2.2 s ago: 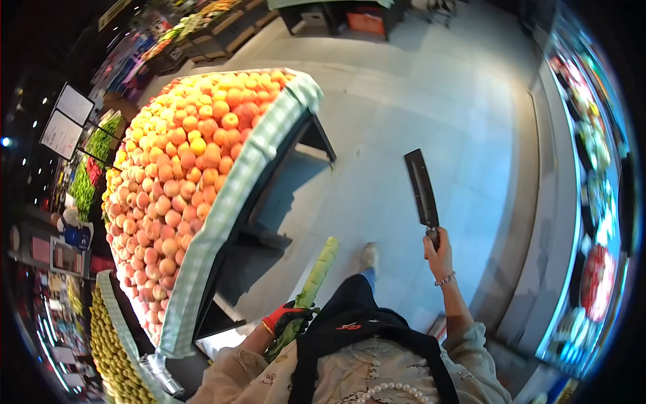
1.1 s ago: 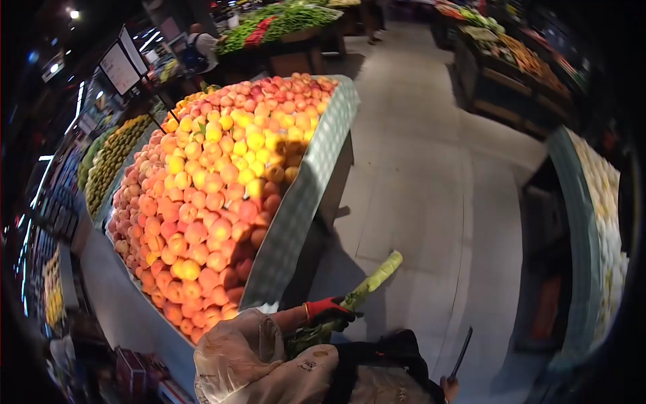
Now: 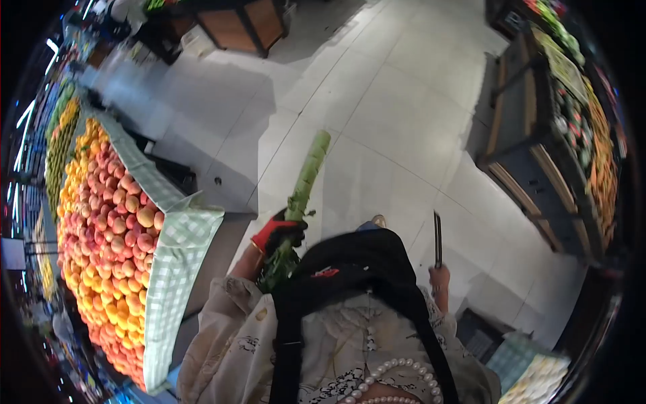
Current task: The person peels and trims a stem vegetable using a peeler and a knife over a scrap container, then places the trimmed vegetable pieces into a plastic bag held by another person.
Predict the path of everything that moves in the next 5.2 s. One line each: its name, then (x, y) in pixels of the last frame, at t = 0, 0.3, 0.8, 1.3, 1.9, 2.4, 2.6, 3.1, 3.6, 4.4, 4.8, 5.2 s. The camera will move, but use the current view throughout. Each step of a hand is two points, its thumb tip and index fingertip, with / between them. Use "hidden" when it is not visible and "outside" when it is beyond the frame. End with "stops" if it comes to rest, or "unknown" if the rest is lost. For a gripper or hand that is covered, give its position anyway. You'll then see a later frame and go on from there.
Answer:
green celtuce stalk: (299, 202) (237, 117) (163, 82) (117, 82) (99, 75) (92, 70) (93, 66) (95, 61) (103, 55) (105, 54) stops
black slotted peeler knife: (437, 238) (353, 84) (227, 47) (131, 65) (100, 75) (95, 71) (96, 67) (98, 62) (110, 54) (109, 54) (122, 55) (111, 52)
left hand: (297, 223)/(300, 212) (241, 125)/(244, 123) (164, 82)/(170, 84) (118, 79)/(120, 83) (99, 74)/(101, 74) (92, 70)/(94, 69) (94, 65)/(95, 65) (94, 61)/(96, 61) (100, 56)/(103, 57) (103, 54)/(106, 54) stops
right hand: (430, 266)/(433, 267) (371, 107)/(378, 104) (241, 48)/(243, 44) (141, 58)/(142, 56) (107, 67)/(107, 66) (100, 66)/(100, 64) (100, 62)/(101, 61) (101, 58)/(101, 57) (111, 53)/(112, 52) (109, 55)/(110, 55) (119, 58)/(120, 59) (111, 55)/(112, 55)

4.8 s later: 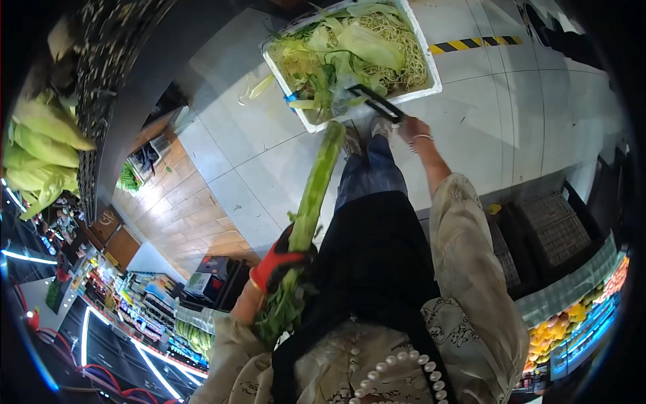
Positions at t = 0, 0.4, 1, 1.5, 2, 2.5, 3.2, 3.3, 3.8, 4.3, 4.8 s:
green celtuce stalk: (307, 217) (323, 189) (328, 160) (325, 165) (322, 167) (320, 160) (321, 164) (317, 164) (319, 173) (316, 166) (319, 167)
black slotted peeler knife: (376, 103) (316, 163) (343, 128) (346, 108) (353, 94) (326, 133) (354, 91) (381, 84) (315, 154) (367, 91) (366, 90)
left hand: (305, 258)/(307, 221) (327, 213)/(322, 185) (338, 189)/(328, 166) (335, 193)/(327, 171) (331, 198)/(322, 171) (327, 191)/(319, 163) (326, 202)/(314, 169) (321, 205)/(308, 175) (303, 163)/(326, 166) (305, 174)/(316, 171) (305, 179)/(314, 174)
right hand: (399, 126)/(401, 121) (366, 165)/(369, 162) (390, 144)/(392, 136) (393, 130)/(394, 126) (393, 123)/(394, 118) (378, 145)/(381, 139) (393, 113)/(395, 107) (405, 104)/(408, 101) (362, 170)/(366, 163) (391, 118)/(395, 113) (384, 113)/(389, 109)

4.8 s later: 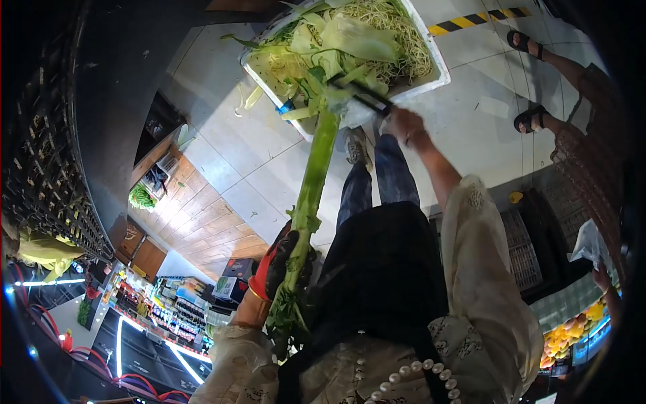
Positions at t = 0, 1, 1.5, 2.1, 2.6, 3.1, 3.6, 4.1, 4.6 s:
green celtuce stalk: (305, 214) (300, 219) (301, 217) (309, 220) (301, 211) (307, 206) (302, 206) (303, 206) (300, 227)
black slotted peeler knife: (360, 95) (354, 112) (335, 114) (314, 182) (372, 88) (341, 120) (383, 108) (321, 143) (300, 207)
left hand: (289, 234)/(302, 219) (276, 226)/(301, 234) (281, 217)/(302, 225) (286, 224)/(311, 220) (287, 222)/(311, 214) (275, 240)/(301, 230) (279, 218)/(314, 208) (274, 213)/(303, 209) (278, 213)/(306, 211)
right hand: (384, 120)/(390, 113) (379, 143)/(387, 135) (372, 131)/(375, 125) (364, 204)/(370, 196) (387, 123)/(394, 116) (376, 148)/(378, 141) (389, 158)/(397, 154) (370, 166)/(372, 158) (356, 206)/(359, 198)

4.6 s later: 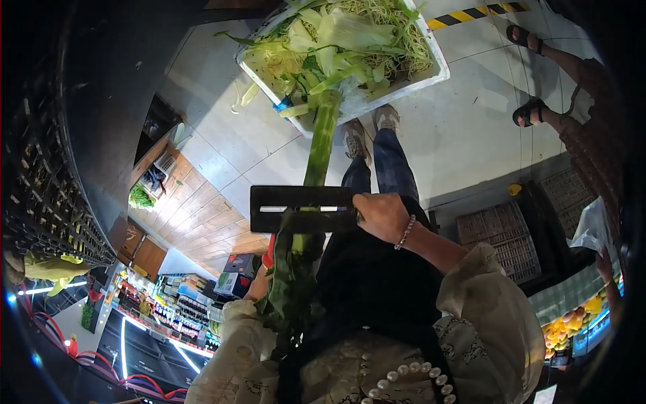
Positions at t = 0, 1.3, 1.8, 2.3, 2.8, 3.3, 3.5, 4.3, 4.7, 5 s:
green celtuce stalk: (305, 230) (307, 244) (307, 231) (308, 231) (311, 236) (319, 273) (309, 283) (309, 270) (316, 258) (314, 257)
black slotted peeler knife: (303, 209) (305, 217) (328, 152) (352, 121) (353, 114) (342, 94) (303, 117) (346, 150) (334, 155) (345, 135)
left hand: (282, 217)/(309, 214) (278, 271)/(304, 264) (277, 291)/(303, 282) (279, 296)/(304, 287) (276, 295)/(301, 286) (280, 312)/(305, 296) (297, 273)/(321, 262) (297, 241)/(319, 248) (302, 229)/(322, 233) (302, 229)/(322, 220)
right hand: (359, 206)/(362, 198) (356, 225)/(359, 219) (374, 177)/(378, 168) (386, 148)/(390, 141) (381, 148)/(387, 142) (342, 153)/(348, 163) (322, 177)/(333, 172) (391, 181)/(396, 171) (388, 177)/(393, 166) (393, 163)/(396, 152)

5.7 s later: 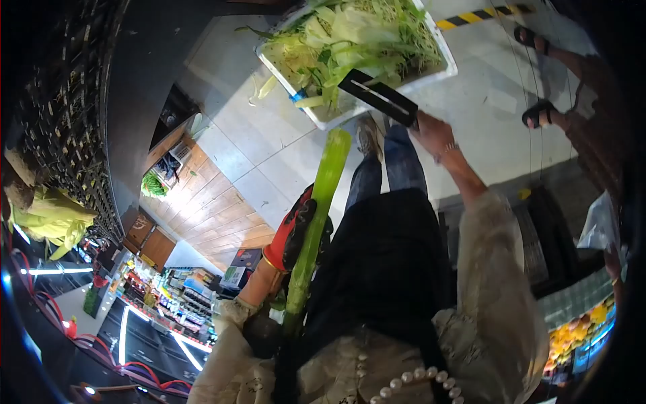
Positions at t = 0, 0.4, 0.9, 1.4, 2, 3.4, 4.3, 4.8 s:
green celtuce stalk: (314, 227) (320, 229) (314, 232) (314, 228) (312, 228) (301, 201) (299, 236) (296, 233)
black slotted peeler knife: (378, 98) (373, 98) (368, 106) (335, 163) (374, 105) (367, 114) (316, 153) (353, 111)
left hand: (307, 206)/(326, 194) (315, 205)/(331, 195) (325, 224)/(321, 193) (332, 224)/(319, 197) (329, 222)/(315, 199) (305, 207)/(294, 180) (304, 226)/(314, 234) (291, 226)/(311, 221)
right hand: (408, 131)/(414, 124) (404, 133)/(410, 124) (407, 133)/(412, 125) (393, 164)/(396, 156) (409, 134)/(413, 129) (403, 153)/(409, 144) (376, 167)/(377, 162) (389, 143)/(393, 137)

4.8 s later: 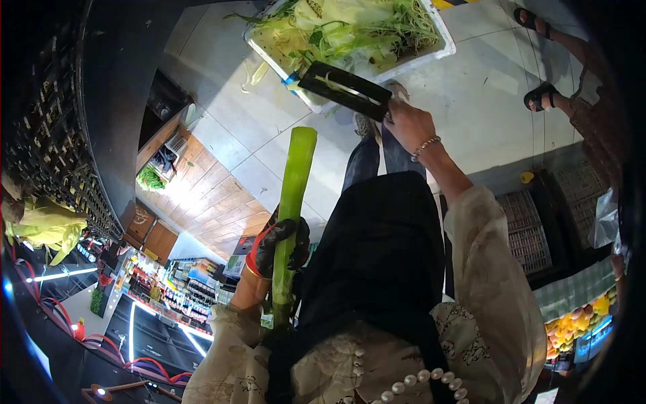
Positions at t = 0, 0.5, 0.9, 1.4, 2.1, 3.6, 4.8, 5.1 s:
green celtuce stalk: (288, 222) (290, 226) (290, 223) (289, 221) (278, 230) (278, 223) (276, 219) (285, 204)
black slotted peeler knife: (345, 91) (327, 110) (300, 159) (292, 184) (280, 189) (321, 109) (298, 221) (290, 260)
left hand: (282, 215)/(303, 209) (276, 207)/(295, 225) (273, 214)/(288, 228) (271, 215)/(295, 216) (270, 224)/(297, 219) (265, 189)/(291, 188) (266, 211)/(294, 198) (289, 214)/(301, 188)
right hand: (385, 124)/(389, 118) (376, 139)/(377, 135) (361, 161)/(363, 158) (354, 181)/(358, 177) (349, 178)/(352, 171) (372, 137)/(376, 132) (377, 215)/(379, 198) (381, 240)/(383, 228)

